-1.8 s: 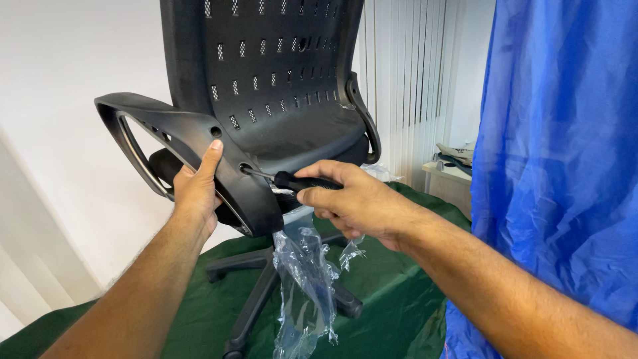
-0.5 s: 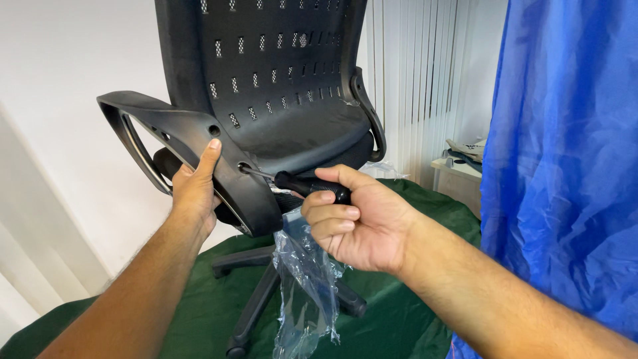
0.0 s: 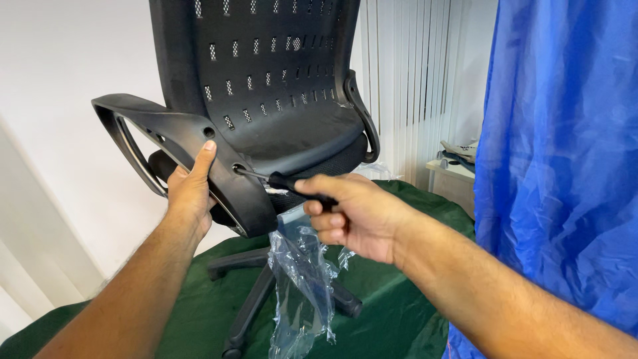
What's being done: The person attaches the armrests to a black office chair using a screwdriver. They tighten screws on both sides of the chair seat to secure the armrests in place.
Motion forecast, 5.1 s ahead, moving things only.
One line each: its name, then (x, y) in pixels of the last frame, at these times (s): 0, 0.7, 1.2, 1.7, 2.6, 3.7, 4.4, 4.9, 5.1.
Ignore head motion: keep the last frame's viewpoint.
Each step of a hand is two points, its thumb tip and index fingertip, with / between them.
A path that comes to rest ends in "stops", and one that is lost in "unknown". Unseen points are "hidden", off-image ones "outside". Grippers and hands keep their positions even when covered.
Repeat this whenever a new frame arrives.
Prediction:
right hand: (302, 185)/(318, 196) (316, 164)/(325, 187) (312, 178)/(326, 191) (318, 167)/(339, 195) (304, 175)/(314, 190) (314, 160)/(327, 194) (307, 178)/(315, 195) (307, 183)/(324, 192) (298, 206)/(303, 195)

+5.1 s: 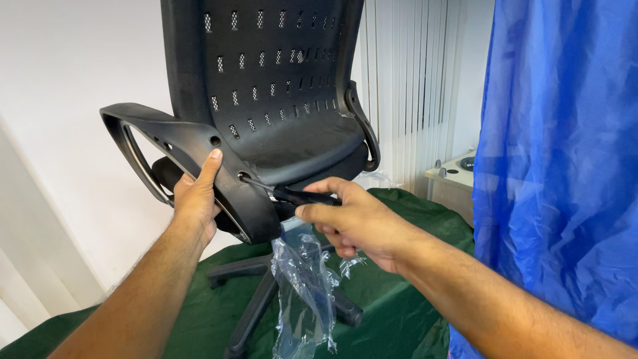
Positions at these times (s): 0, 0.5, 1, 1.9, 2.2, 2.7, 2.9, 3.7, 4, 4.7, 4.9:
right hand: (301, 213)/(306, 202) (317, 174)/(340, 200) (320, 172)/(338, 199) (311, 189)/(319, 199) (305, 199)/(308, 203) (297, 203)/(294, 180) (303, 206)/(305, 197) (311, 204)/(319, 187) (307, 187)/(312, 208) (301, 191)/(312, 216) (304, 188)/(320, 212)

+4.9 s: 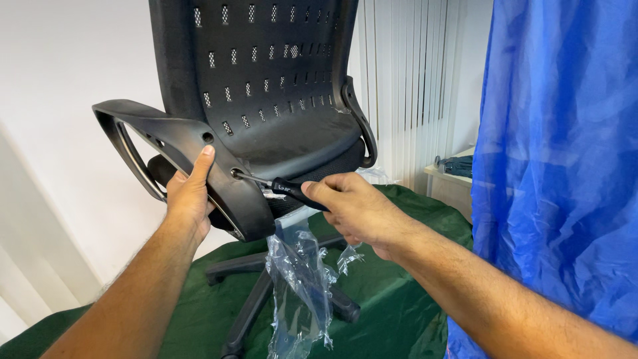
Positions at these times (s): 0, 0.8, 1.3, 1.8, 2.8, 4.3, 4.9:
right hand: (302, 185)/(318, 210) (307, 200)/(311, 198) (305, 184)/(323, 210) (301, 194)/(311, 205) (307, 184)/(317, 207) (307, 193)/(314, 209) (306, 175)/(313, 207)

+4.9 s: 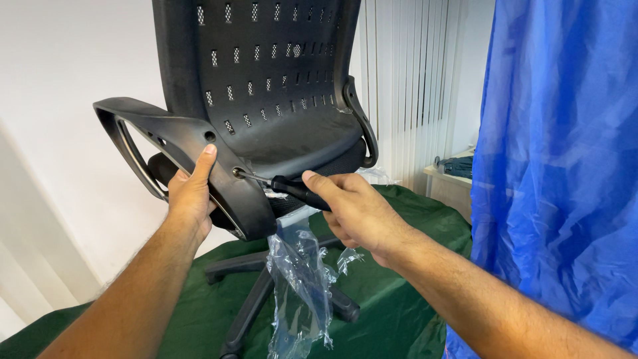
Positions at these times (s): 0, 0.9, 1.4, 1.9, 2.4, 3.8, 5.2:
right hand: (308, 175)/(315, 208) (286, 202)/(293, 187) (302, 189)/(318, 217) (308, 183)/(308, 214) (297, 204)/(318, 202) (308, 201)/(317, 189) (309, 199)/(314, 186)

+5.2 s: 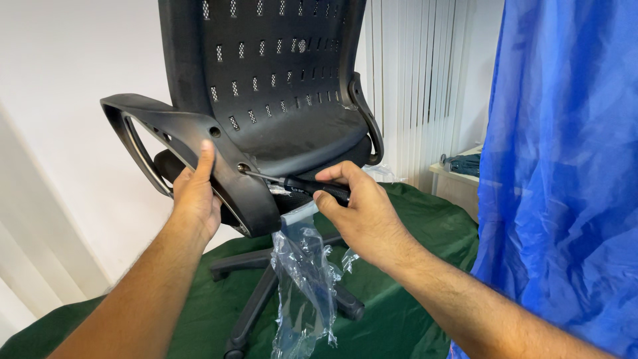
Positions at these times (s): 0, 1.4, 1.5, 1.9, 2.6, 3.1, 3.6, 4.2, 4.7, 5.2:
black-handled screwdriver: (299, 185) (312, 157) (299, 157) (284, 154) (295, 196) (285, 192) (285, 182) (281, 182) (278, 189) (277, 191)
left hand: (206, 145)/(218, 157) (197, 147)/(205, 153) (197, 149)/(204, 154) (198, 152)/(205, 152) (203, 183)/(204, 180) (201, 183)/(208, 180) (200, 184)/(206, 181) (194, 183)/(199, 179) (190, 181)/(193, 177) (187, 183)/(193, 177)
right hand: (314, 195)/(319, 181) (286, 179)/(294, 188) (276, 177)/(288, 186) (269, 177)/(286, 186) (305, 216)/(311, 212) (294, 210)/(300, 208) (303, 201)/(294, 177) (305, 202)/(288, 177) (294, 211)/(287, 182) (288, 209)/(284, 183)

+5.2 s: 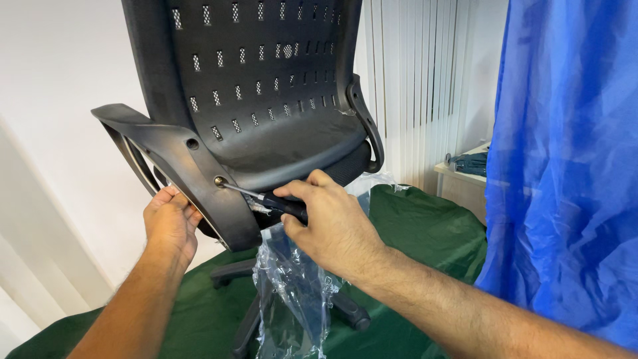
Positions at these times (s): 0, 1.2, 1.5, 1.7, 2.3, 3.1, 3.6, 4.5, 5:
black-handled screwdriver: (273, 201) (275, 201) (279, 202) (278, 199) (277, 195) (282, 201) (353, 179) (350, 179) (354, 186)
black office chair: (266, 143) (269, 143) (269, 142) (269, 142) (268, 143) (265, 141) (244, 140) (273, 126) (260, 140)
left hand: (185, 192)/(191, 186) (177, 169)/(188, 178) (198, 170)/(197, 174) (198, 170)/(196, 171) (197, 170)/(192, 172) (189, 170)/(188, 173) (182, 174)/(123, 167) (357, 201)/(355, 207) (356, 203)/(352, 202)
right hand: (285, 220)/(280, 193) (288, 218)/(280, 191) (298, 224)/(296, 194) (289, 212)/(290, 190) (303, 219)/(290, 192) (304, 225)/(300, 198) (366, 182)/(357, 195) (364, 178)/(361, 195) (380, 125)/(371, 137)

